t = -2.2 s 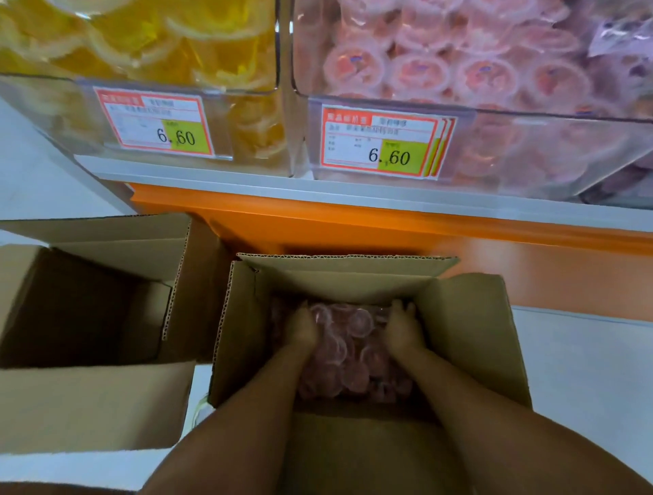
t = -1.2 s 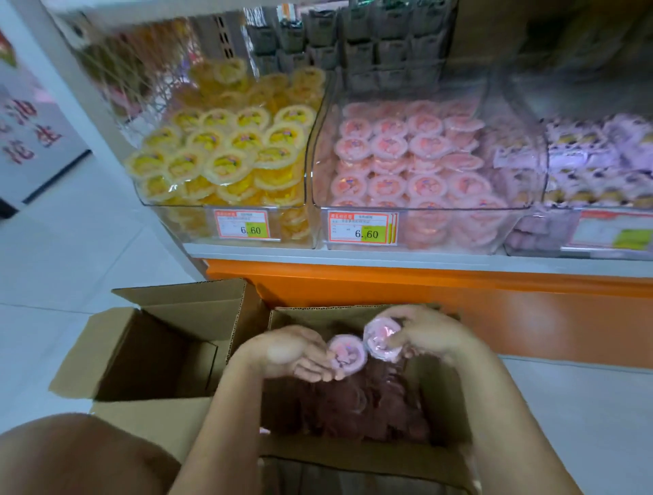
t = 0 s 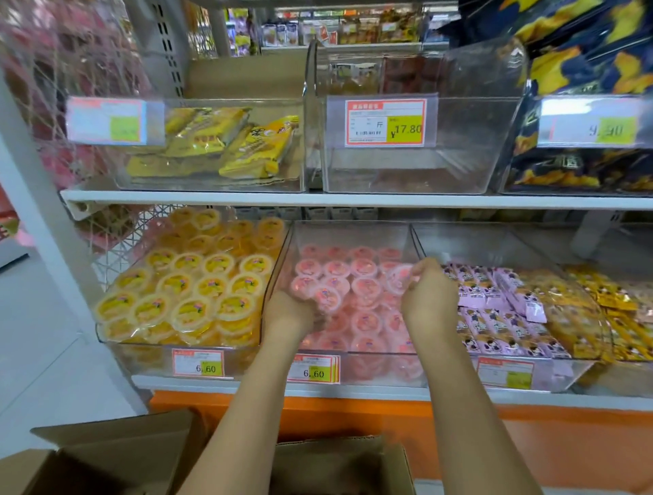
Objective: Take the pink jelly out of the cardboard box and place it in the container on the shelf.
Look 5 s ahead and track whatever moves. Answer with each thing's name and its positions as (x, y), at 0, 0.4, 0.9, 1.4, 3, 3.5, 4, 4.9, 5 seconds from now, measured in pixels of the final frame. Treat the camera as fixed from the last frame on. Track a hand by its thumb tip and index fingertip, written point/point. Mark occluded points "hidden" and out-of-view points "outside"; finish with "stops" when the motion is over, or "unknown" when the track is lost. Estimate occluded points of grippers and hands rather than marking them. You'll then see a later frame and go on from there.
pink jelly cup: (325, 298) (320, 304) (310, 313) hidden (301, 308) stops
pink jelly cup: (401, 278) (394, 271) (402, 293) (396, 290) stops
pink jelly cup: hidden hidden hidden hidden hidden hidden hidden (326, 386) (327, 361)
pink jelly cup: hidden hidden hidden hidden hidden hidden hidden (364, 391) (377, 362)
left hand: (311, 305)/(313, 303) (305, 311)/(300, 313) (289, 330)/(295, 330) (316, 317)/(316, 303) outside unknown
right hand: (422, 288)/(414, 274) (409, 257)/(388, 254) (401, 278)/(390, 277) (395, 306)/(407, 278) outside outside outside (375, 405)/(352, 390) (384, 374)/(368, 358)

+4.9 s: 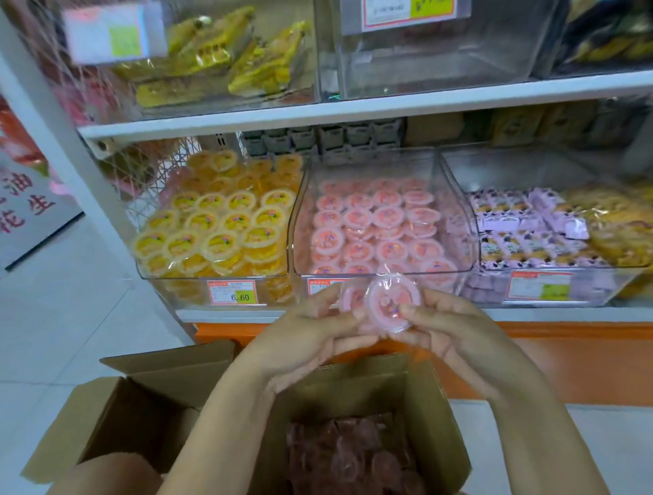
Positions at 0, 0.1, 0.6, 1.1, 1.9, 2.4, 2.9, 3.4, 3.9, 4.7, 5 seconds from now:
pink jelly cup: (355, 299) (355, 278) (363, 240) (357, 243) stops
pink jelly cup: (393, 302) (406, 273) (404, 221) (389, 241) stops
pink jelly cup: hidden hidden hidden hidden hidden hidden hidden hidden (364, 421) (326, 250) (333, 264)
pink jelly cup: hidden hidden hidden hidden hidden hidden hidden hidden (404, 379) (440, 216) (435, 233)
left hand: (374, 318)/(381, 289) (356, 287)/(367, 272) (357, 241)/(352, 232) (344, 236)/(345, 227) (357, 294)/(336, 305) (326, 454)/(321, 442) (335, 452)/(330, 452) (335, 447)/(334, 452) (346, 423)/(344, 425) (312, 249)/(310, 253) (316, 255)/(308, 247)
right hand: (405, 311)/(381, 302) (413, 281)/(396, 271) (406, 220)/(407, 208) (399, 229)/(394, 226) (373, 271)/(385, 269) (381, 442)/(381, 442) (378, 449)/(380, 446) (369, 424)/(373, 428) (406, 369)/(391, 361) (449, 194)/(445, 197) (438, 211)/(436, 214)

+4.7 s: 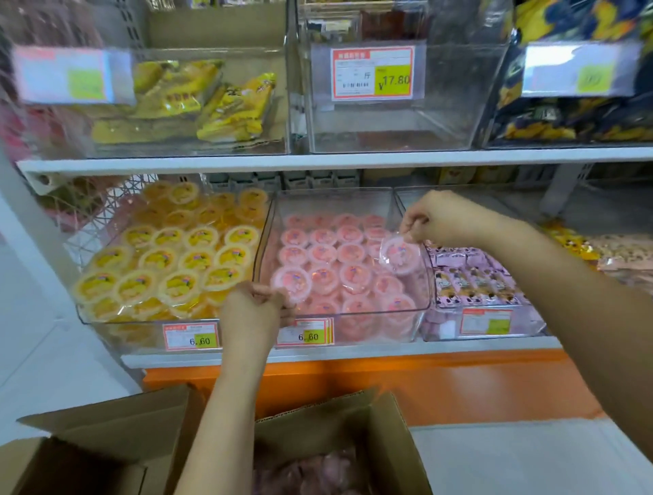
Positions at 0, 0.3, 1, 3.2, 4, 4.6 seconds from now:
pink jelly cup: (291, 285) (298, 296) (299, 302) (286, 298) stops
pink jelly cup: (399, 255) (394, 269) hidden (391, 273) stops
pink jelly cup: hidden hidden hidden hidden (338, 438) (389, 312)
left hand: (278, 290)/(277, 295) (282, 296)/(274, 287) (290, 300)/(286, 306) outside (280, 494)/outside (308, 342)/(299, 344)
right hand: (407, 237)/(404, 240) (398, 251)/(395, 253) (330, 281)/(344, 289) outside (340, 441)/(325, 423) (387, 321)/(382, 306)

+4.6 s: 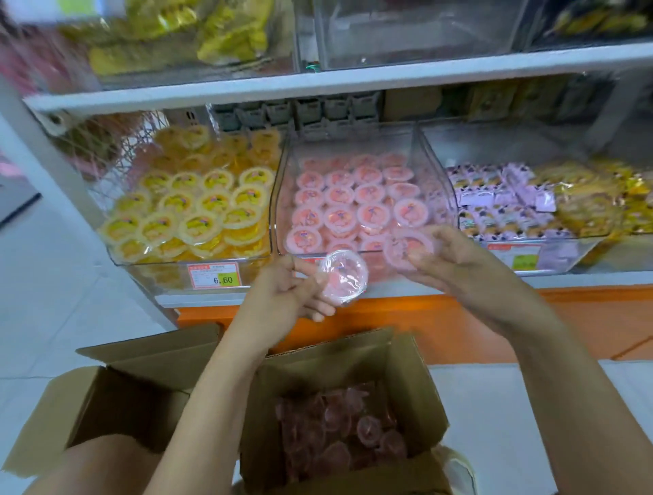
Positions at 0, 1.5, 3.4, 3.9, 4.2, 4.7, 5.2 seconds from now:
pink jelly cup: (342, 276) (340, 238) stops
pink jelly cup: (408, 249) (389, 237) (375, 235) stops
pink jelly cup: hidden hidden hidden (327, 421) (343, 365) (387, 270) (352, 225)
pink jelly cup: hidden hidden hidden (353, 393) (358, 331) (448, 225) (420, 221)
left hand: (325, 276)/(317, 277) (325, 236)/(319, 236) (319, 442)/(315, 438) (317, 426)/(322, 414) (349, 384)/(340, 358) (387, 292)/(379, 248) (352, 231)/(349, 216)
right hand: (405, 253)/(400, 240) (391, 219)/(386, 221) (355, 406)/(360, 402) (366, 393)/(365, 394) (368, 340)/(378, 340) (458, 228)/(441, 216) (418, 203)/(423, 201)

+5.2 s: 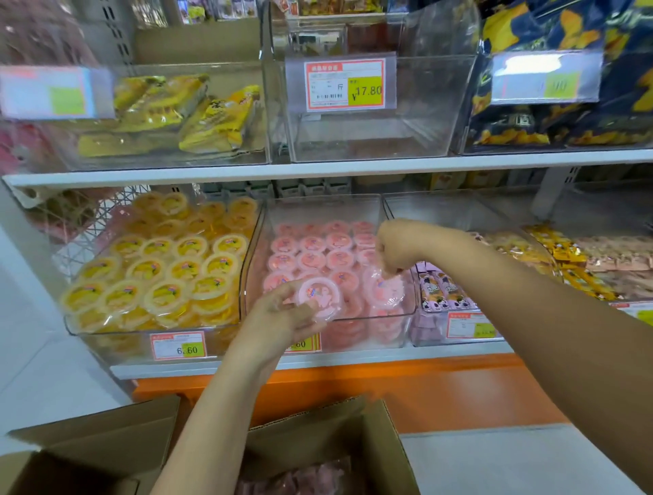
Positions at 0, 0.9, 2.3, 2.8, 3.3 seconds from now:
pink jelly cup: (318, 298) (310, 275) (272, 227) hidden hidden
pink jelly cup: (386, 289) (378, 300) stops
left hand: (319, 302)/(318, 285) (307, 275)/(301, 273) (289, 417)/(273, 418) unknown
right hand: (383, 272)/(388, 269) (340, 258)/(353, 263) (305, 431)/(310, 419) unknown

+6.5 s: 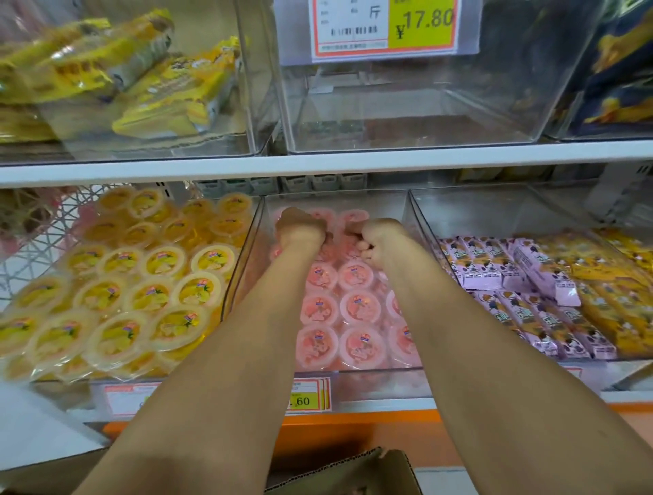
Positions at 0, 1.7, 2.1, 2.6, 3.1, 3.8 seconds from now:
pink jelly cup: hidden hidden hidden outside (327, 421) (321, 251)
pink jelly cup: hidden hidden hidden outside (421, 370) (394, 214)
left hand: (324, 223)/(320, 233) outside outside outside (333, 459)/(350, 446) (328, 263)/(336, 263)
right hand: (344, 233)/(350, 237) outside outside (403, 487)/outside (443, 377)/(427, 357) (404, 198)/(383, 198)

